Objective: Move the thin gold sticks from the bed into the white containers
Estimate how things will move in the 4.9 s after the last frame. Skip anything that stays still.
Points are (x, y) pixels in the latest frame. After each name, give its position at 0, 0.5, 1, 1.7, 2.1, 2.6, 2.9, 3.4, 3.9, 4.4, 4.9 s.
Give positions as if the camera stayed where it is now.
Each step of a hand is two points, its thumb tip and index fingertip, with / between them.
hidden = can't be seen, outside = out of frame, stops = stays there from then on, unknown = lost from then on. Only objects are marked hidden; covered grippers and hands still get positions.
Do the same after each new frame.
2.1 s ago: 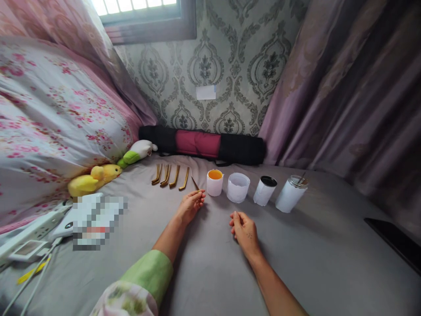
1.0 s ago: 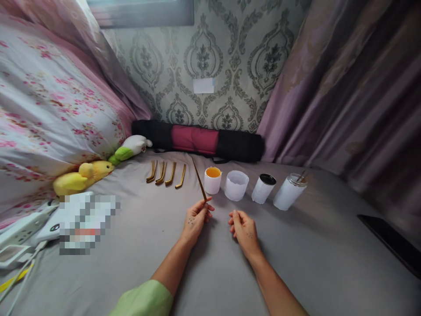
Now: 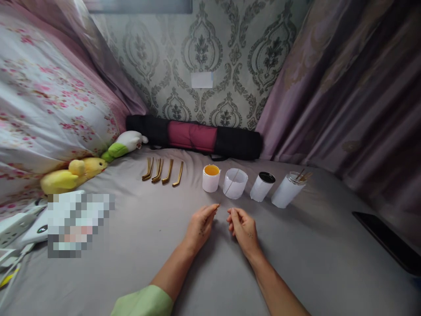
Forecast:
thin gold stick: (228, 188) (242, 203) (243, 210) (243, 209) (243, 209) (247, 208) (250, 208) (249, 212) (248, 222) (253, 219) (251, 219)
left hand: (216, 214)/(222, 206) (217, 219)/(224, 209) (216, 218)/(222, 210) (215, 213)/(217, 207) (216, 209)/(221, 212) (221, 216)/(226, 217) (224, 220)/(228, 219) (227, 225)/(232, 225) (231, 230)/(234, 230) (230, 229)/(233, 230) (228, 227)/(231, 227)
right hand: (233, 210)/(228, 212) (228, 215)/(228, 206) (233, 211)/(228, 209) (236, 209)/(232, 209) (238, 209)/(234, 210) (241, 209)/(236, 212) (243, 209)/(237, 213) (245, 211)/(240, 215) (269, 211)/(260, 213) (286, 205)/(275, 206) (284, 206)/(276, 208)

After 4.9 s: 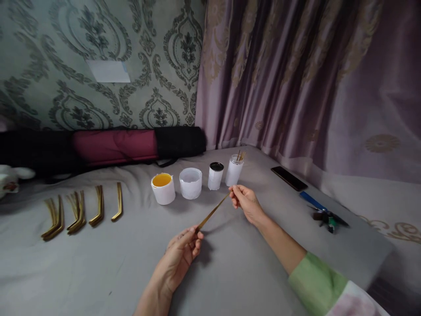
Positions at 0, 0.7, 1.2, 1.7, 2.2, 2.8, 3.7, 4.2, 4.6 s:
thin gold stick: (214, 210) (243, 178) (259, 158) (260, 147) (256, 146) (245, 155) (240, 159) stops
right hand: (235, 186)/(230, 190) (265, 159)/(262, 163) (287, 137)/(282, 142) (290, 124)/(284, 130) (276, 122)/(272, 128) (255, 135)/(252, 139) (246, 149)/(245, 152) stops

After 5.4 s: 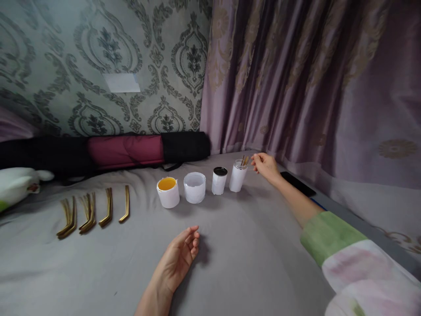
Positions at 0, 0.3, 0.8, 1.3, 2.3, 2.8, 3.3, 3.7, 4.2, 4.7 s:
left hand: (193, 231)/(197, 228) (192, 230)/(197, 227) (193, 231)/(196, 228) (192, 231)/(195, 229) (186, 227)/(188, 227) (163, 216)/(163, 216) (134, 203)/(130, 203) (129, 204)/(124, 200) (128, 208)/(124, 204) unknown
right hand: (253, 155)/(251, 159) (260, 156)/(256, 160) (264, 165)/(259, 170) (232, 192)/(227, 198) (203, 211)/(200, 215) stops

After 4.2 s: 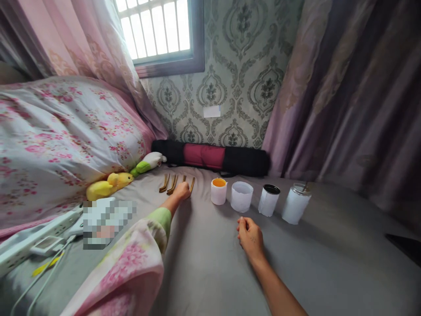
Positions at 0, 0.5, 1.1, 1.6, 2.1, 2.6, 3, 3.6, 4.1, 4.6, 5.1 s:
thin gold stick: hidden hidden hidden hidden hidden hidden hidden (195, 187) (200, 194) (204, 203) (200, 205)

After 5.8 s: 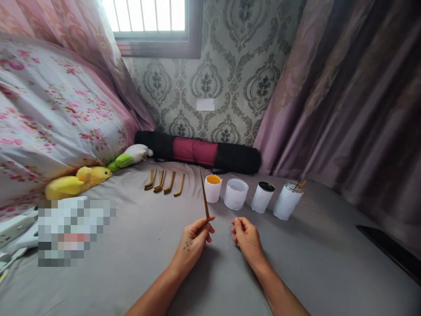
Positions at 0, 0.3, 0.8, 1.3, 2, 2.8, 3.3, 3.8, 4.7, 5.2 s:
thin gold stick: (205, 195) (211, 197) (223, 201) (230, 210) (234, 216) (237, 216) (238, 217) (240, 223) (246, 223) (288, 214)
left hand: (212, 226)/(215, 217) (214, 230)/(218, 221) (217, 236)/(224, 228) (210, 236)/(219, 230) (209, 235)/(215, 234) (213, 226)/(218, 231) (219, 235)/(223, 235) (218, 237)/(221, 236) (218, 235)/(222, 236) (215, 234)/(219, 232)
right hand: (235, 218)/(231, 223) (235, 219)/(230, 223) (233, 220)/(227, 224) (230, 222)/(225, 221) (227, 221)/(224, 221) (231, 220)/(227, 220) (238, 217)/(233, 221) (267, 205)/(259, 207) (276, 204)/(271, 208) (324, 199)/(320, 202)

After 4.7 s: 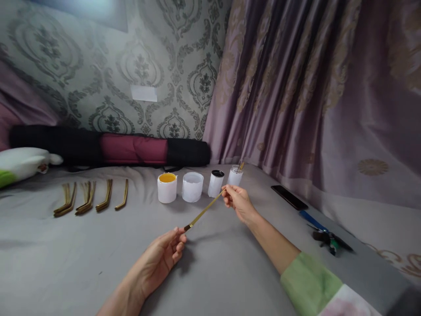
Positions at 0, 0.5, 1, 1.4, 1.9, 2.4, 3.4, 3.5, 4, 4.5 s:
thin gold stick: (206, 209) (235, 191) (257, 170) (264, 159) (256, 150) (247, 155) (239, 162) (239, 163) stops
right hand: (227, 185)/(224, 189) (256, 172)/(253, 175) (281, 152)/(277, 155) (285, 138)/(282, 143) (274, 128)/(268, 132) (257, 134)/(253, 137) (243, 150)/(239, 152) (242, 151)/(239, 153) (240, 155)/(237, 157) (240, 158)/(237, 161)

